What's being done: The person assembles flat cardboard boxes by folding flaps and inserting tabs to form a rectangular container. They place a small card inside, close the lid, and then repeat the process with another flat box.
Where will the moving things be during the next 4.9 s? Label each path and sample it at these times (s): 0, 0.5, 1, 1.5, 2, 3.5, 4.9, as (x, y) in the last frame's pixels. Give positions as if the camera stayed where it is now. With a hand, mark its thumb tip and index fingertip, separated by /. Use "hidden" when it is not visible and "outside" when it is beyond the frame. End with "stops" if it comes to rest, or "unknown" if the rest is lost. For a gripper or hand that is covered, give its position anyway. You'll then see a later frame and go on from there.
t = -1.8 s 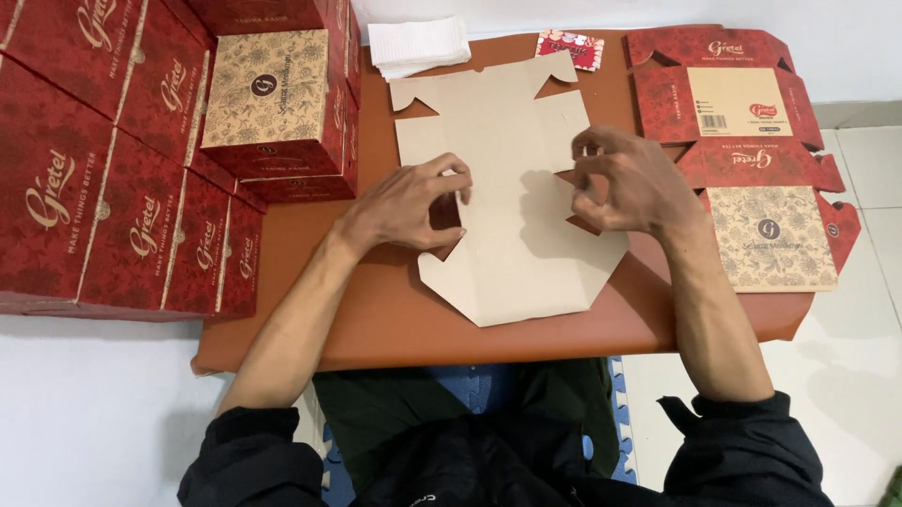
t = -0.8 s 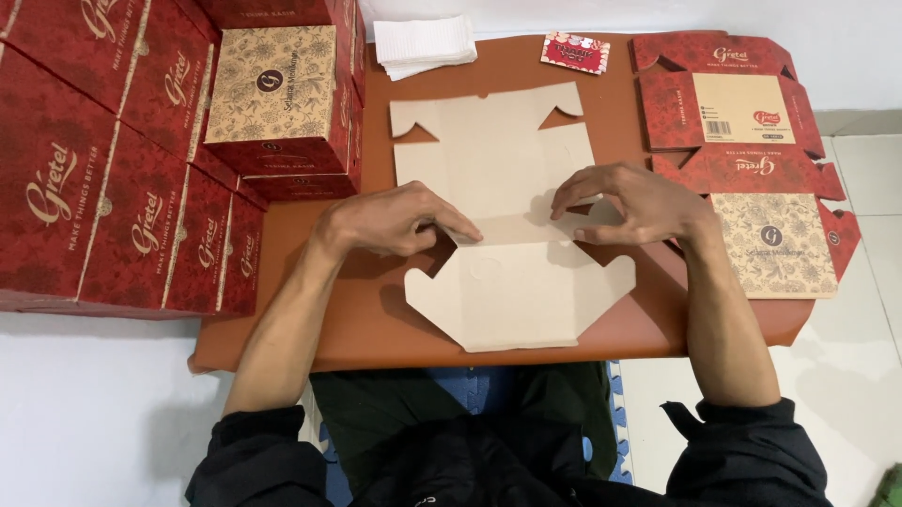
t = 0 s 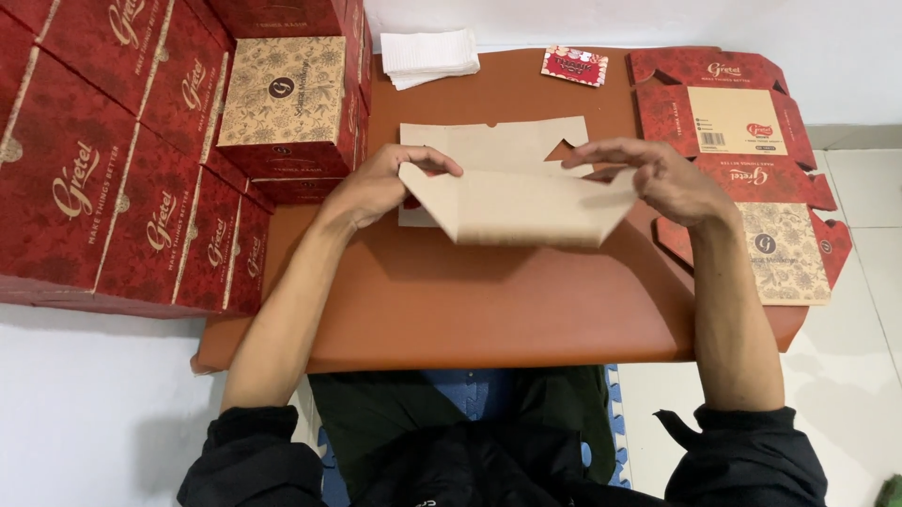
red and tan cardboard box blank: (510, 186) (509, 162) (503, 176) (498, 180) (499, 180) (509, 169) (503, 188)
left hand: (435, 191)/(454, 172) (445, 178)/(419, 157) (445, 205)/(404, 178) (493, 212)/(498, 162) (497, 210)/(500, 170) (472, 186)/(437, 95) (486, 218)/(490, 187)
right hand: (648, 164)/(578, 149) (569, 152)/(585, 122) (545, 169)/(557, 137) (510, 194)/(521, 151) (496, 219)/(515, 149) (538, 173)/(581, 91) (517, 204)/(525, 198)

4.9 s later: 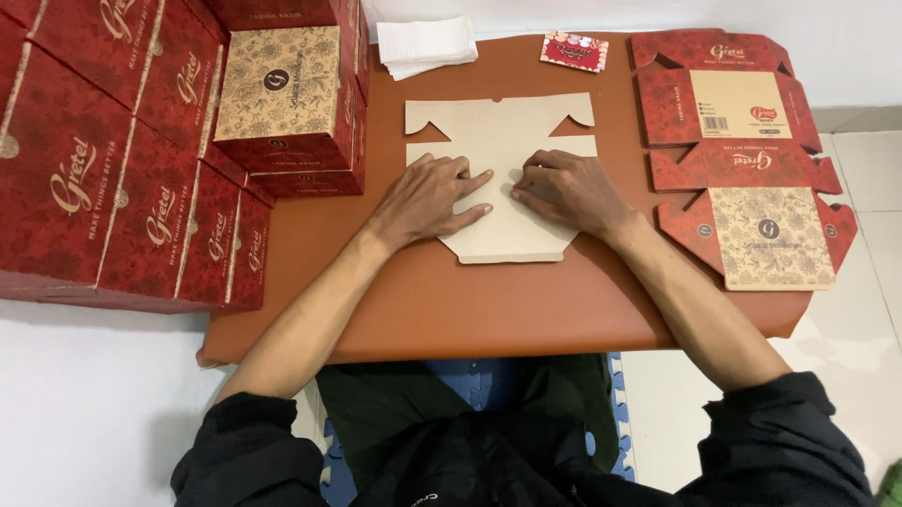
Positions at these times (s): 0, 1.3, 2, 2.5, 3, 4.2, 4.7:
red and tan cardboard box blank: (503, 177) (526, 269) (495, 204) (504, 181) stops
left hand: (486, 207)/(491, 176) (497, 276)/(512, 253) (460, 162)/(495, 133) (481, 182)/(495, 157) (493, 237)/(505, 192) (474, 190)/(458, 194) (493, 199)/(501, 202)
right hand: (517, 193)/(525, 187) (528, 200)/(525, 191) (522, 229)/(546, 204) (517, 223)/(521, 188) (580, 203)/(608, 220) (541, 258)/(531, 245) (510, 246)/(530, 246)

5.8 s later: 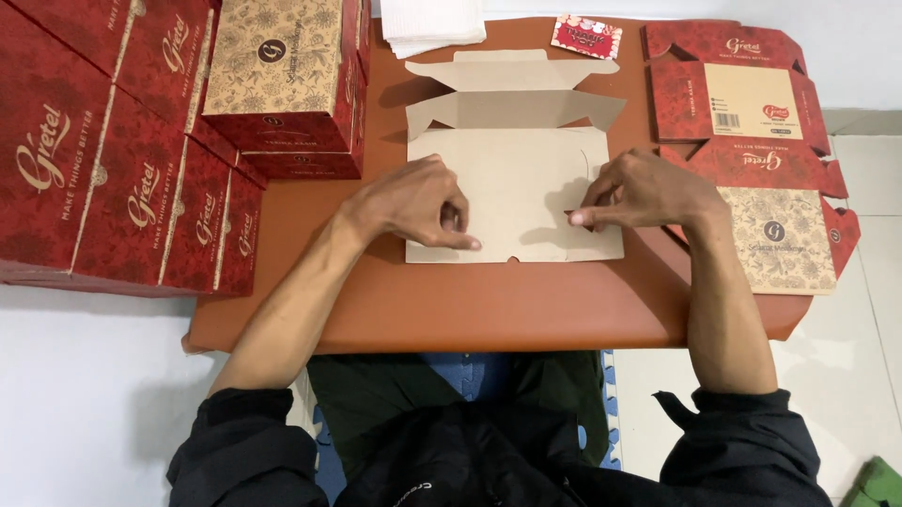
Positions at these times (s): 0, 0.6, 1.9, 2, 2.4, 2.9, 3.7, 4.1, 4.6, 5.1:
red and tan cardboard box blank: (512, 166) (510, 165) (510, 144) (509, 144) (507, 141) (512, 144) (514, 170) stops
left hand: (471, 250)/(459, 237) (482, 284)/(492, 216) (504, 210)/(513, 156) (503, 211)/(510, 161) (501, 211)/(510, 164) (517, 216)/(513, 206) (503, 255)/(519, 206) (499, 241)/(517, 165) (506, 234)/(518, 193) (504, 233)/(518, 191)
right hand: (574, 221)/(587, 221) (545, 272)/(534, 205) (508, 199)/(507, 145) (504, 200)/(506, 145) (504, 200)/(505, 147) (616, 103)/(582, 131) (586, 118)/(591, 152) (565, 144)/(557, 127) (555, 194)/(550, 163) (561, 216)/(550, 175)

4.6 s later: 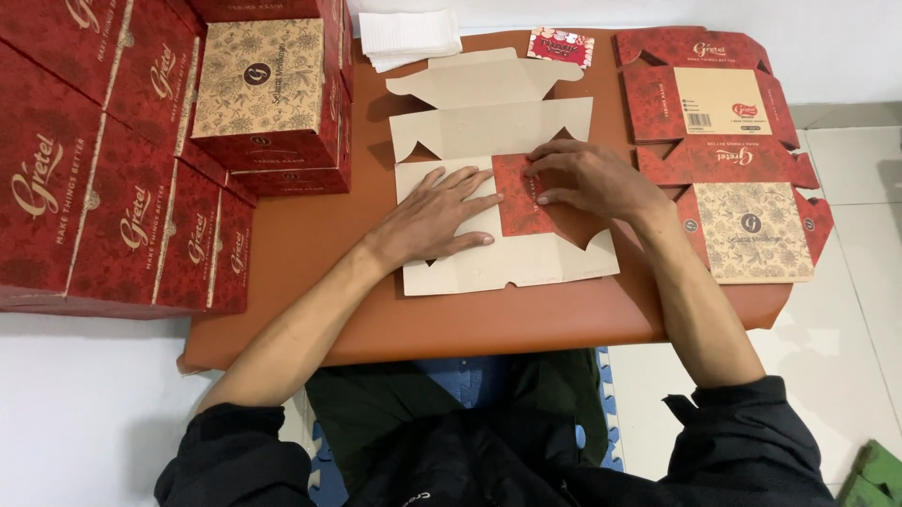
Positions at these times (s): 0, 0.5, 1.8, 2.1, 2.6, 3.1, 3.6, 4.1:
left hand: (493, 242)/(502, 201) (491, 241)/(502, 199) (444, 184)/(458, 140) (445, 179)/(457, 163) (444, 214)/(448, 209) (450, 245)/(453, 236) (457, 249)/(475, 212) (452, 263)/(483, 215)
right hand: (538, 200)/(532, 170) (545, 221)/(532, 182) (510, 224)/(485, 168) (509, 224)/(492, 196) (509, 225)/(496, 198) (508, 223)/(497, 199) (555, 137)/(567, 85) (552, 124)/(549, 90)

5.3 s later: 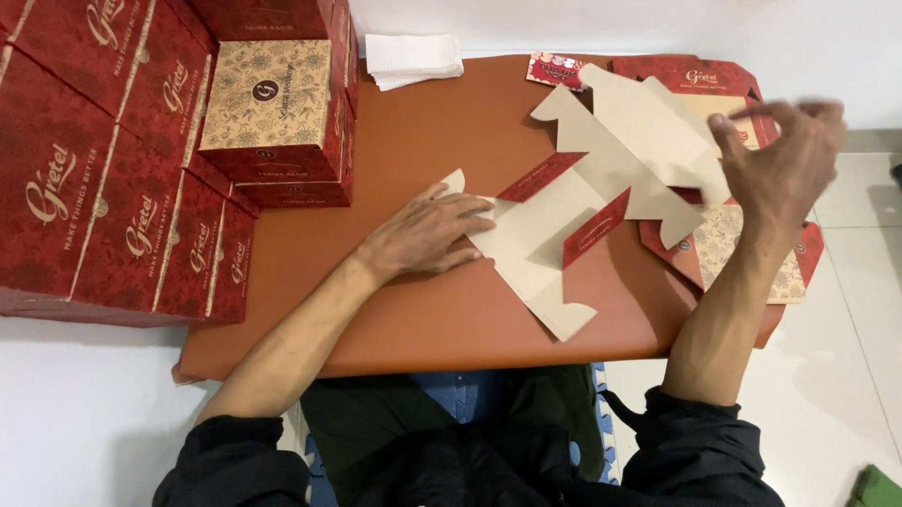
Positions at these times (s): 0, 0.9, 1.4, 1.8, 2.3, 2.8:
red and tan cardboard box blank: (578, 197) (556, 174) stops
left hand: (477, 255)/(491, 227) (471, 220)/(466, 215) (484, 208)/(488, 195) (493, 214)/(500, 196) (495, 218)/(503, 187) (499, 220)/(500, 187)
right hand: (713, 120)/(739, 114) (526, 199)/(528, 185) (503, 208)/(505, 200) (506, 218)/(503, 203) (541, 211)/(536, 183) (611, 194)/(562, 195)

